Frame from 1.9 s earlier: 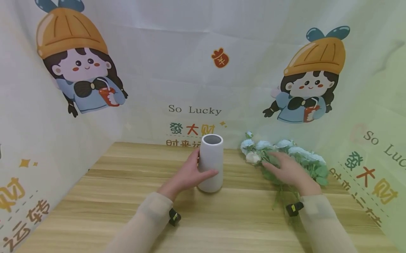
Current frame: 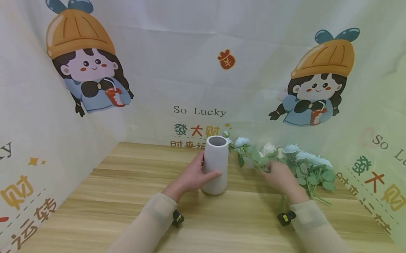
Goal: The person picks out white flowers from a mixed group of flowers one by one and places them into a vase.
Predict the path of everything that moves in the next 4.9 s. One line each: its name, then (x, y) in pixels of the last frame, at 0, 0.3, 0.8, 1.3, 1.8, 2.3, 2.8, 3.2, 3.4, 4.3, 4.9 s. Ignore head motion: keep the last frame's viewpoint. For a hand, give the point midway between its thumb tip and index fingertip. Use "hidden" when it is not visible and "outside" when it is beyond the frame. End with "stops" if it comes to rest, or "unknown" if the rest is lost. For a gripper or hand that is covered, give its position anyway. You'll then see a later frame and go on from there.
light blue flower with long leafy stem: (255, 160) (248, 169) (245, 174) stops
small white rose with short stem: (267, 164) (267, 164) (267, 164) (267, 164) (267, 164) (267, 164) (268, 166) (267, 170) (267, 169) (270, 149) (265, 139)
right hand: (255, 171) (252, 174) (261, 168) (284, 173) (277, 174) unknown

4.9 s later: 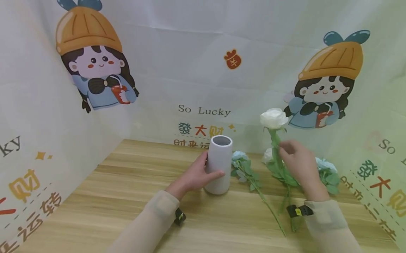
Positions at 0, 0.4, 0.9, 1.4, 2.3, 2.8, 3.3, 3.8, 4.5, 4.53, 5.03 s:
small white rose with short stem: (277, 142) (270, 134) (263, 121) (279, 112) (267, 117) (241, 123) (230, 128) (220, 129) (216, 125) stops
right hand: (269, 145) (266, 137) (258, 129) (265, 121) (250, 123) (233, 134) (230, 134) (222, 136) (215, 146) (215, 146) (219, 146)

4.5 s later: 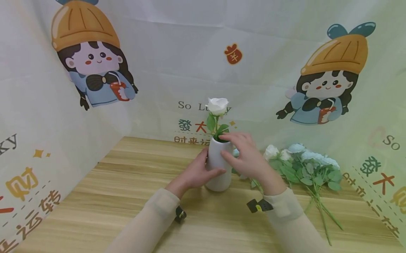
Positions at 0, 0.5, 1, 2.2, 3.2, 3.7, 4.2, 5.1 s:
white rose with leafy stem: (280, 162) (280, 162) (280, 162) (283, 166) (282, 149) (283, 137) (289, 128) (282, 116)
right hand: (215, 144) (219, 143) (246, 145) (285, 170) (283, 160) (281, 143) (284, 137) (273, 125)

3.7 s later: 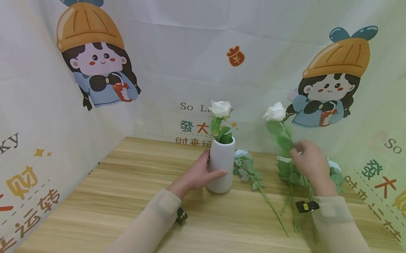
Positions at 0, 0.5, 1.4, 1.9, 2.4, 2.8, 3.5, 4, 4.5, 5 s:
white rose with leafy stem: (285, 138) (292, 130) (285, 117) (285, 108) (322, 105) (304, 104) (251, 113) (243, 118) (234, 120) (227, 121)
right hand: (283, 145) (285, 139) (275, 127) (272, 120) (282, 115) (266, 115) (235, 126) (229, 131) (228, 131) (223, 134)

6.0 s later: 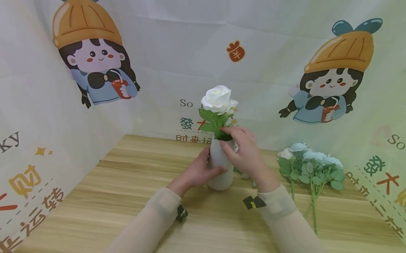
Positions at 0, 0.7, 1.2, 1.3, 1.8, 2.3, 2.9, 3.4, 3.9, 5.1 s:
large white rose with long stem: (288, 167) (288, 167) (288, 167) (288, 167) (288, 167) (288, 167) (287, 167) (285, 167) (283, 169) (276, 152)
right hand: (215, 136) (224, 134) (247, 140) (254, 141) (279, 159) (287, 169) (287, 171) (280, 171) (279, 172) (271, 158)

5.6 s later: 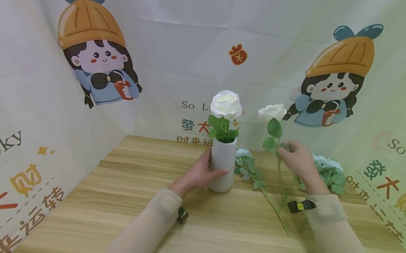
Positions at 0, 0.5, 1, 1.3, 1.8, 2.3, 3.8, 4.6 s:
large white rose with long stem: (277, 139) (278, 132) (278, 121) (278, 116) (286, 105) (326, 110) (247, 120) (237, 121)
right hand: (269, 145) (268, 138) (266, 131) (265, 126) (267, 120) (285, 114) (236, 130) (229, 134)

